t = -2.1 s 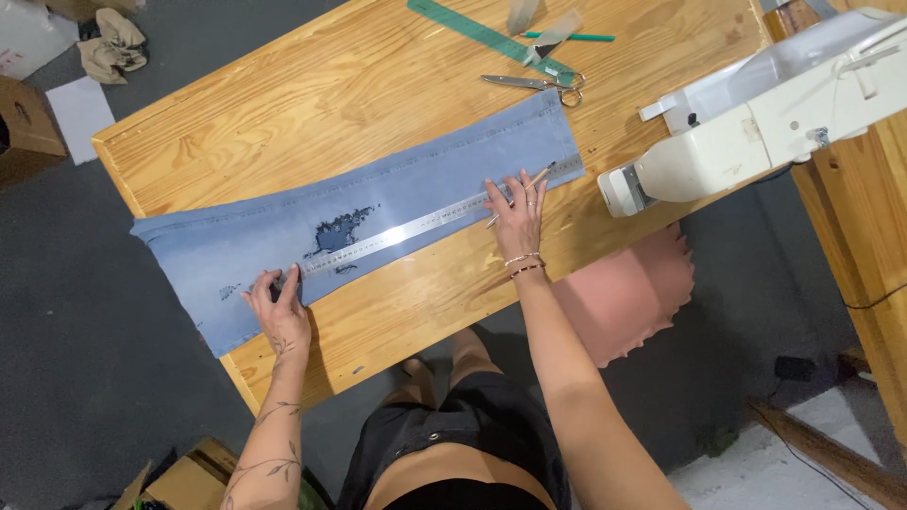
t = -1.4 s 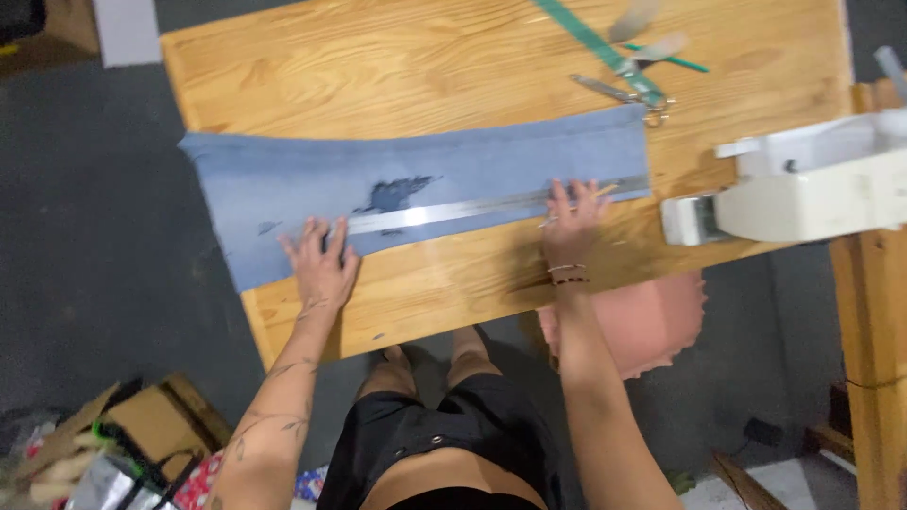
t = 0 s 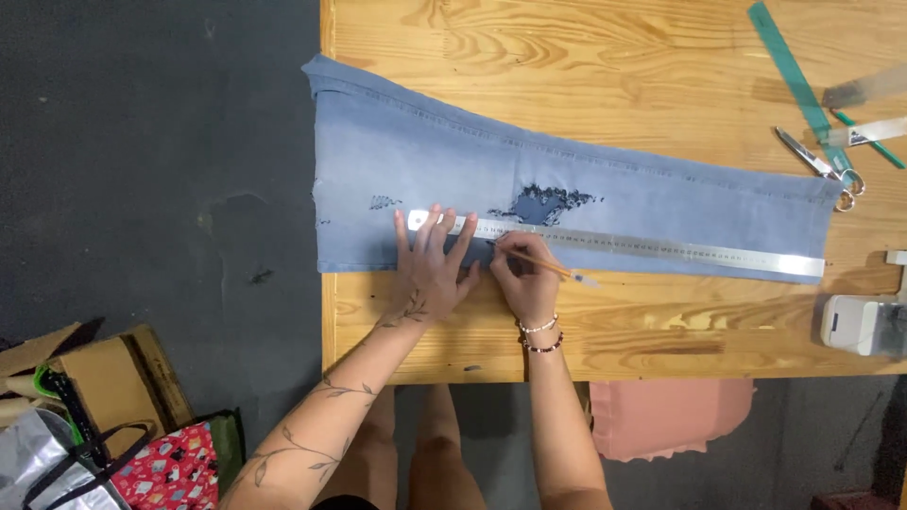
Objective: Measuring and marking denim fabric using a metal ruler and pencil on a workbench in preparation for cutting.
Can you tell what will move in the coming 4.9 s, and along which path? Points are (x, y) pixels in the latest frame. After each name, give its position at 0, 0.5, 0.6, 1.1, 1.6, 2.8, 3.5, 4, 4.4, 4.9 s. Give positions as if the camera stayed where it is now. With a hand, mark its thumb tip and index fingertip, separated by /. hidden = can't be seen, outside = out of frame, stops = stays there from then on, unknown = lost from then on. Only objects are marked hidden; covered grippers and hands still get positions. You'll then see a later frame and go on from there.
long metal ruler: (614, 245) (628, 250) (631, 252) (633, 255) (633, 257) (655, 195) (662, 183) (663, 183) (667, 183) (656, 181)
orange pencil: (547, 265) (543, 261) (543, 261) (542, 262) (542, 265) (660, 231) (680, 220) (751, 219) (748, 220) (742, 219)
left hand: (476, 260)/(479, 214) (479, 262)/(479, 221) (481, 263)/(480, 221) (480, 266)/(481, 223) (479, 267)/(480, 225) (477, 182)/(476, 162) (490, 175)/(484, 158) (478, 165)/(471, 152) stops
right hand: (496, 249)/(501, 246) (498, 249)/(497, 246) (496, 249)/(497, 246) (498, 254)/(498, 251) (498, 255)/(498, 251) (655, 202)/(649, 184) (678, 192)/(679, 169) (745, 197)/(788, 187) stops

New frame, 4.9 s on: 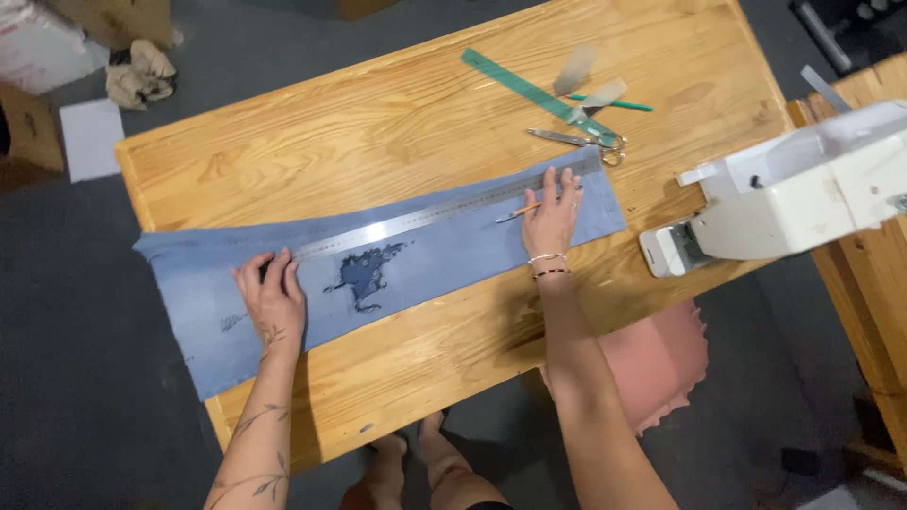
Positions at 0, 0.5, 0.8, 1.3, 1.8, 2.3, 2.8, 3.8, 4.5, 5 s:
long metal ruler: (442, 211) (413, 219) (413, 223) (408, 225) (408, 226) (410, 225) (404, 226) (266, 285) (304, 316) (304, 313)
orange pencil: (533, 207) (477, 239) (367, 242) (351, 252) (346, 255) (345, 255) (365, 281) (338, 412) (358, 372) (347, 385)
left hand: (293, 263)/(288, 256) (292, 266)/(285, 255) (293, 267)/(285, 256) (291, 268)/(283, 257) (291, 268)/(283, 258) (291, 267)/(284, 257) (295, 265)/(283, 250) (225, 241)/(180, 203) (316, 326)/(290, 265) (322, 332)/(291, 264)
right hand: (526, 190)/(549, 168) (463, 205)/(467, 179) (315, 254)/(330, 251) (316, 269)/(309, 265) (314, 270)/(308, 268) (313, 271)/(306, 269) (355, 244)/(337, 257) (330, 376)/(327, 338) (351, 345)/(344, 333) (329, 371)/(330, 359)

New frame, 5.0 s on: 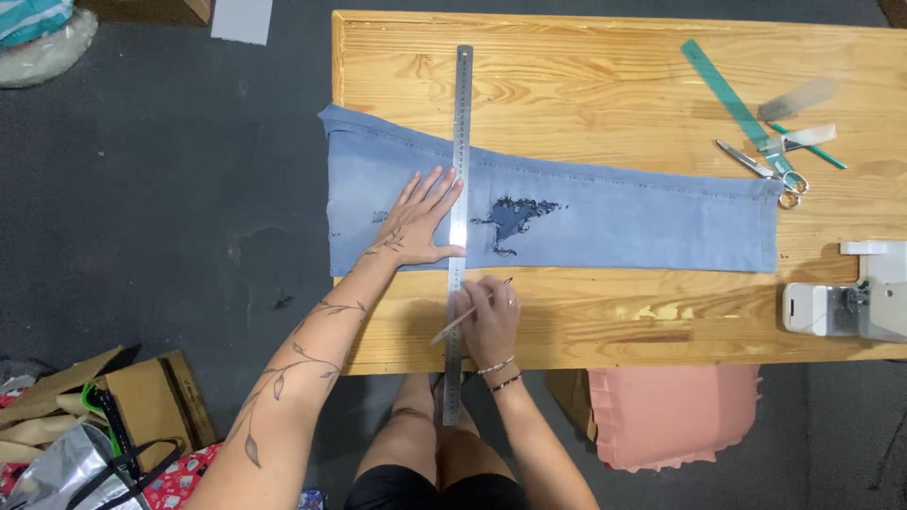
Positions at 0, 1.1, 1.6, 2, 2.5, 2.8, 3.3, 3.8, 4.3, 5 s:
orange pencil: (471, 312) (462, 321) (460, 322) (483, 324) (494, 181) (493, 176) (494, 160) (493, 169) (493, 166) (492, 214)
right hand: (458, 293)/(464, 283) (448, 308)/(462, 278) (448, 308)/(462, 278) (498, 278)/(498, 279) (485, 168)/(484, 165) (483, 169)/(485, 164) (484, 154)/(485, 151) (483, 162)/(485, 160) (484, 159)/(486, 159) (482, 207)/(483, 207)

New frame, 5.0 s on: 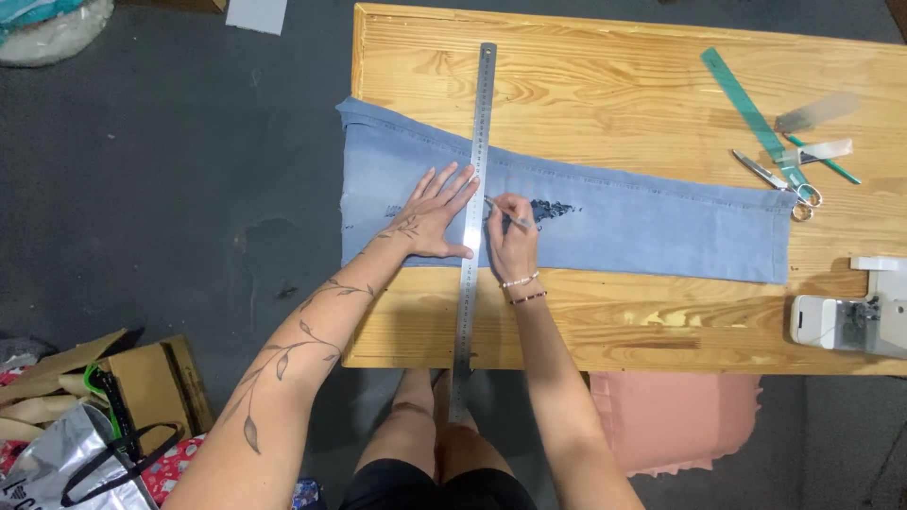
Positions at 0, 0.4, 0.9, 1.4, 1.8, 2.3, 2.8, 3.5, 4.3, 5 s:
long metal ruler: (472, 231) (473, 230) (474, 229) (474, 230) (473, 229) (474, 227) (473, 227) (484, 235) (606, 237) (613, 200)
orange pencil: (507, 214) (503, 277) (509, 245) (506, 222) (515, 174) (510, 227) (508, 255) (502, 296) (623, 248) (692, 170)
left hand: (476, 258)/(480, 180) (477, 258)/(482, 180) (476, 262)/(481, 181) (473, 262)/(481, 181) (474, 262)/(481, 181) (474, 260)/(481, 180) (474, 261)/(482, 180) (456, 233)/(455, 212) (447, 268)/(444, 269) (442, 255)/(440, 263)
right hand: (498, 206)/(499, 207) (493, 267)/(493, 271) (492, 257)/(498, 246) (489, 239)/(492, 231) (495, 186)/(500, 182) (489, 217)/(492, 218) (485, 255)/(493, 257) (474, 298)/(503, 276) (611, 261)/(628, 253) (732, 185)/(734, 164)

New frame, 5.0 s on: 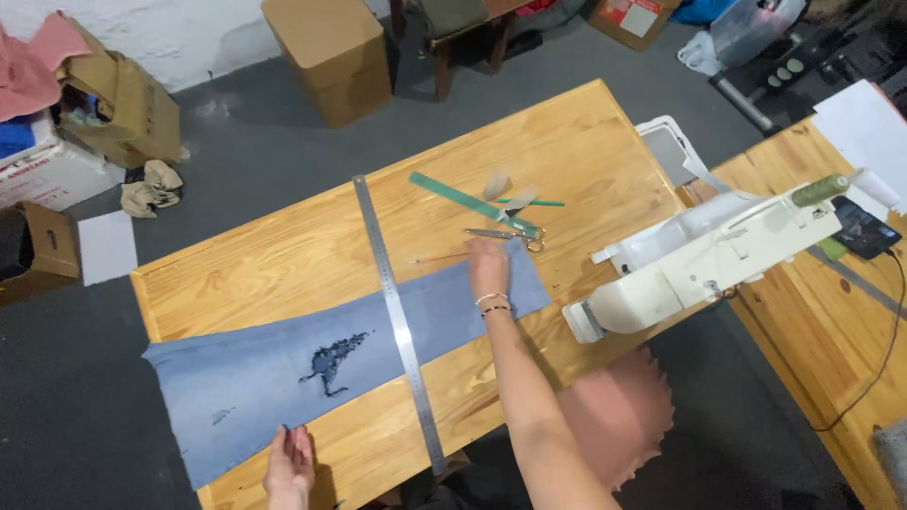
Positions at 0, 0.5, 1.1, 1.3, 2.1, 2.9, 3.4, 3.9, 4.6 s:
silver scissors: (510, 235) (509, 235) (519, 237) (474, 287) (327, 475) (321, 452) (308, 456) (314, 458) (312, 438)
left hand: (283, 426)/(287, 431) (294, 416)/(295, 418) (305, 412)/(300, 423) (303, 412)/(300, 424) (308, 419)/(306, 425) (312, 415)/(311, 420) (313, 413)/(312, 416) (313, 416)/(310, 418) (305, 420)/(306, 422)
right hand: (474, 255)/(465, 242) (533, 246)/(528, 241) (528, 254)/(545, 246) (455, 305)/(480, 307) (317, 501)/outside (305, 477)/(326, 493) (289, 482)/(317, 493) (295, 488)/(323, 502) (296, 464)/(318, 483)

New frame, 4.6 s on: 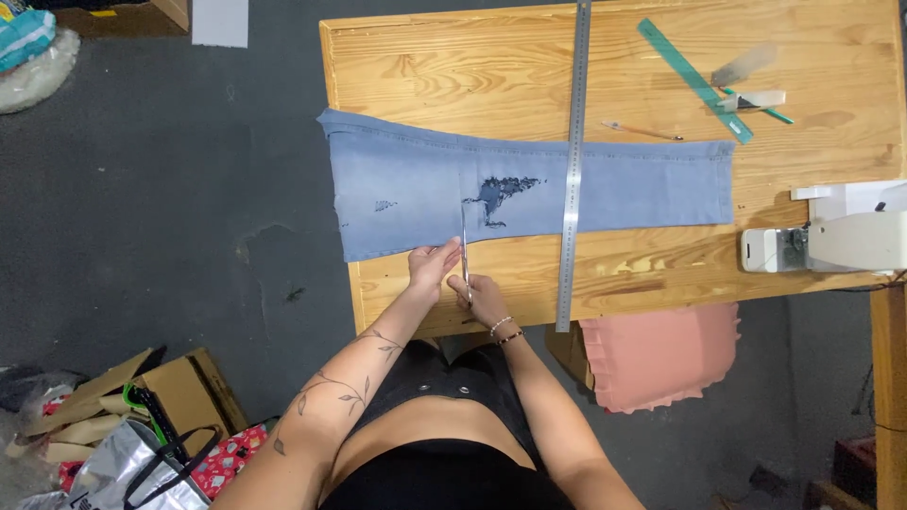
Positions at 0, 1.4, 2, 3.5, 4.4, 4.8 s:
silver scissors: (465, 258) (463, 255) (462, 245) (461, 247) (460, 231) (460, 223)
left hand: (460, 240)/(449, 244) (459, 242)/(448, 243) (457, 246)/(449, 248) (418, 184)/(399, 149) stops
right hand: (446, 275)/(459, 299) (443, 270)/(455, 291) (446, 254)/(456, 283) (438, 257)/(455, 281) (434, 241)/(455, 270) (438, 235)/(457, 264)

